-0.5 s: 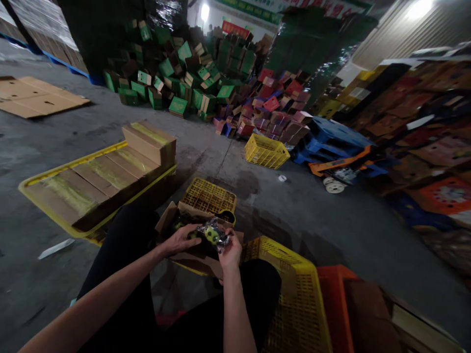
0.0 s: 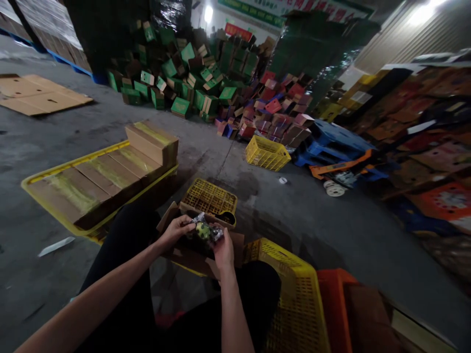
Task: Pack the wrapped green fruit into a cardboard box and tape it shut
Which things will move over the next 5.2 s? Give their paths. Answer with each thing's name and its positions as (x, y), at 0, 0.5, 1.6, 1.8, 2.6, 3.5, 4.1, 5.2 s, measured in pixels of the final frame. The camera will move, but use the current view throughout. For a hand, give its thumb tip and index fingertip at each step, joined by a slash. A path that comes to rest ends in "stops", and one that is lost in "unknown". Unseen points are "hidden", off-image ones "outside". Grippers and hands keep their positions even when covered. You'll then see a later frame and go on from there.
left hand: (196, 225)/(193, 226) (197, 227)/(200, 219) (194, 221)/(195, 230) (196, 228)/(197, 231) (196, 230)/(195, 228) (200, 245)/(208, 230) (197, 227)/(193, 229) (195, 222)/(195, 223)
right hand: (225, 228)/(216, 224) (212, 232)/(209, 229) (211, 250)/(205, 242) (207, 242)/(201, 231) (214, 244)/(209, 242) (214, 233)/(211, 230) stops

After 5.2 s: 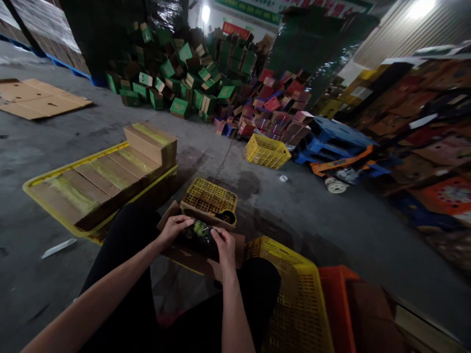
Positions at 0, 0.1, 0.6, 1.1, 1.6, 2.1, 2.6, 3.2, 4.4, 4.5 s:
left hand: (194, 220)/(194, 222) (193, 219)/(193, 221) (198, 225)/(201, 221) (194, 221)/(190, 211) (196, 227)/(197, 222) (195, 222)/(191, 226) (195, 221)/(195, 221) (199, 230)/(195, 230) (203, 235)/(208, 225) (203, 238)/(208, 226)

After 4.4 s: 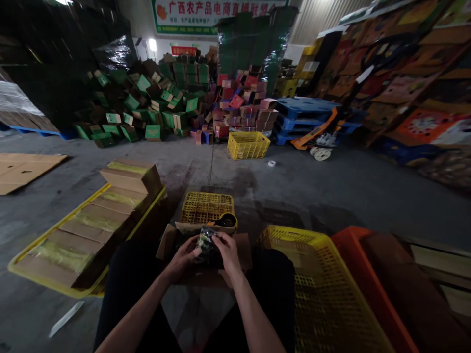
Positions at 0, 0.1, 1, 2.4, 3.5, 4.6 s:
left hand: (201, 249)/(204, 237) (201, 251)/(205, 237) (194, 244)/(192, 244) (193, 242)/(194, 233) (193, 242)/(192, 243) (200, 250)/(203, 239)
right hand: (214, 236)/(212, 236) (215, 236)/(213, 234) (212, 238)/(211, 235) (214, 239)/(213, 240) (210, 240)/(210, 238) (207, 244)/(207, 242)

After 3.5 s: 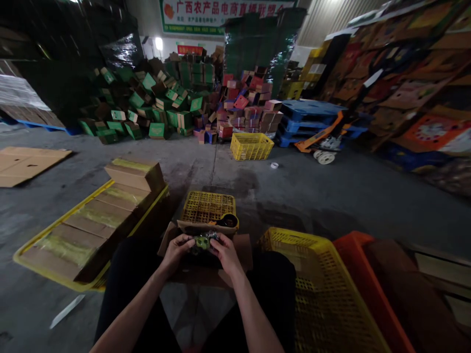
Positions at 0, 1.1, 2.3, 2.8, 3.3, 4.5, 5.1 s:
plastic-wrapped green fruit: (202, 242) (201, 239) (222, 256) hidden hidden hidden hidden
left hand: (194, 241)/(193, 242) (201, 250)/(204, 239) (193, 256)/(198, 241) (188, 245)/(192, 238) (193, 230)/(197, 226) (209, 250)/(210, 232) (203, 240)/(204, 227)
right hand: (212, 240)/(211, 238) (209, 244)/(209, 242) (234, 257)/(234, 255) (222, 256)/(218, 247) (212, 251)/(211, 246) (223, 240)/(222, 232) (225, 238)/(224, 238)

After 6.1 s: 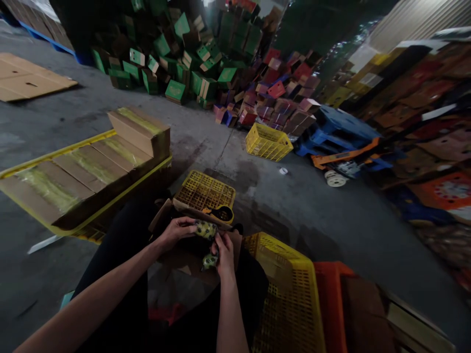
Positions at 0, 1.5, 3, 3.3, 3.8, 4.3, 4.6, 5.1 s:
pair of plastic-wrapped green fruits: (208, 239) (209, 238) (205, 241) (206, 242) (206, 239) (217, 236) stops
left hand: (196, 228)/(197, 223) (197, 238)/(202, 214) (198, 228)/(201, 221) (198, 229)/(202, 222) (196, 220)/(200, 227) (200, 241)/(201, 240) unknown
right hand: (216, 232)/(216, 235) (211, 234)/(216, 224) (211, 234)/(209, 226) (212, 234)/(211, 228) unknown

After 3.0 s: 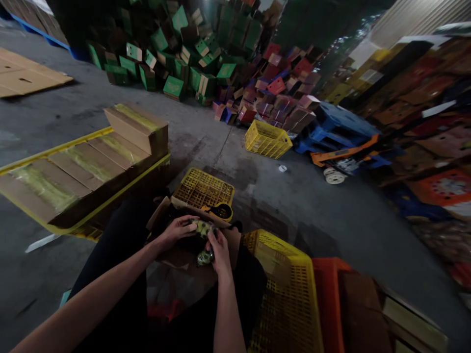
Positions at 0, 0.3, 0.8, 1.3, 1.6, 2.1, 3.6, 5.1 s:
pair of plastic-wrapped green fruits: (204, 238) (204, 239) (205, 237) (216, 233) (214, 234) (213, 234) hidden hidden
left hand: (196, 226)/(199, 219) (197, 227)/(201, 219) (194, 218)/(199, 224) (199, 239)/(200, 238) unknown

